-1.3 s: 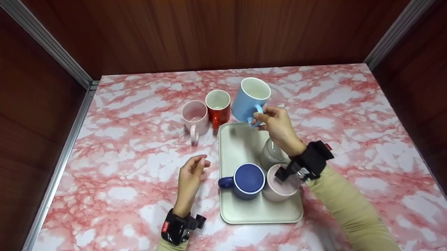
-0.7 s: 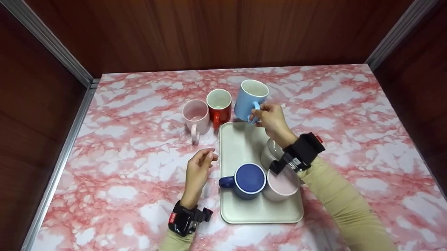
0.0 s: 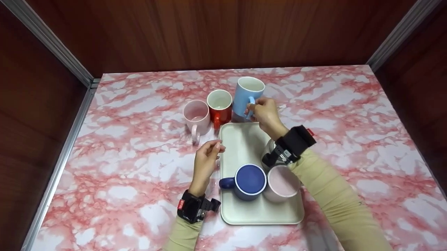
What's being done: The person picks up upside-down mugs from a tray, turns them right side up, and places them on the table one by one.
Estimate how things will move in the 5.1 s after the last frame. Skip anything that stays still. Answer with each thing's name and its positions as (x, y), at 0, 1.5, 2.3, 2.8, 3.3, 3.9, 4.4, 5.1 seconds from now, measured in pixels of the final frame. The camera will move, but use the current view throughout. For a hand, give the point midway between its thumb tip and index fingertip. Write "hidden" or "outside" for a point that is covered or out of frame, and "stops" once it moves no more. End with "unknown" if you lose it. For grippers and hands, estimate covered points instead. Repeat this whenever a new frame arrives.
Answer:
light blue mug: (248, 97) (244, 103) stops
left hand: (224, 140) (224, 141) (225, 142) (220, 142) (222, 142) (248, 151) (265, 162) unknown
right hand: (252, 103) (249, 114) (248, 117) (251, 110) (268, 108) (292, 129) (298, 144) (301, 150)

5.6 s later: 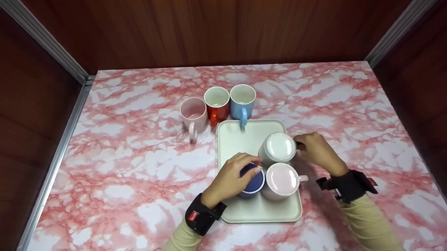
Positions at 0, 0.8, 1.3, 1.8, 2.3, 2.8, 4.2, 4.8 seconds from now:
white ribbed mug with black handle: (278, 149) (285, 139) (282, 137) (272, 143) (273, 140) (268, 140) (269, 128) (267, 117)
left hand: (265, 163) (269, 164) (280, 171) (277, 166) (272, 163) (266, 156) (263, 144) (268, 130)
right hand: (303, 145) (305, 140) (299, 146) (289, 152) (286, 153) (280, 155) (295, 144) (306, 140)

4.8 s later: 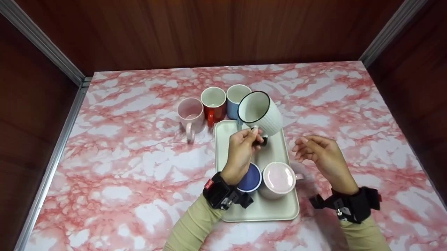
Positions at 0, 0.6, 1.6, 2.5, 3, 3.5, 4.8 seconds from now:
white ribbed mug with black handle: (261, 114) (264, 105) (266, 106) (265, 103) stops
left hand: (264, 129) (269, 118) (273, 111) (273, 108) (274, 108) (276, 109) (280, 107)

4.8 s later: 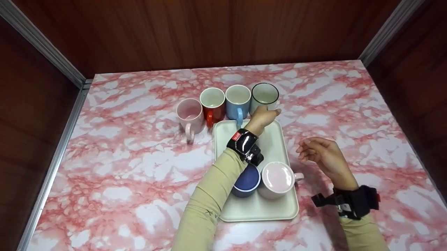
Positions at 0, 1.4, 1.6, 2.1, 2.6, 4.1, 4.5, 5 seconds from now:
pale pink mug: (277, 180) (277, 180) (277, 180) (277, 180) (277, 180) (277, 181) (279, 179) (284, 173)
left hand: (279, 106) (309, 161) (307, 168) (302, 179) (299, 188) (272, 185) (270, 184) (269, 181)
right hand: (304, 140) (298, 162) (298, 168) (296, 175) (297, 177) (301, 185) (301, 183) (307, 179)

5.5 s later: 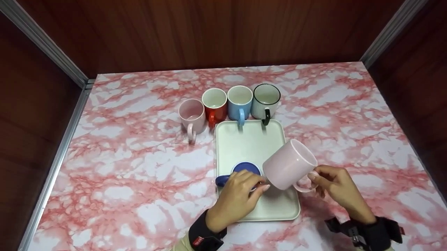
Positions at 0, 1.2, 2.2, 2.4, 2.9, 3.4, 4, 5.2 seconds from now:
pale pink mug: (290, 165) (280, 151) (279, 147) (280, 146) (278, 146) stops
left hand: (271, 183) (277, 183) (275, 171) (275, 169) (275, 167) (276, 167) (281, 168) (284, 167)
right hand: (312, 175) (295, 168) (293, 166) (292, 166) (289, 166) (284, 168) (280, 170) (277, 172)

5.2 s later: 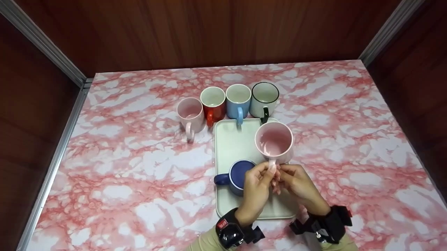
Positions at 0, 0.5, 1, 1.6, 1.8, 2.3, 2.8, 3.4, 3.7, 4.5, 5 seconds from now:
pale pink mug: (275, 142) (279, 140) (284, 137) (291, 135) (293, 135) (299, 130) (302, 127) (300, 120) (299, 118) (292, 107) (290, 101)
left hand: (282, 166) (287, 162) (292, 158) (299, 153) (300, 153) (308, 147) (310, 142) (308, 134) (308, 131) (301, 117) (293, 112)
right hand: (275, 170) (284, 166) (305, 158) (318, 156) (319, 155) (321, 156) (324, 156) stops

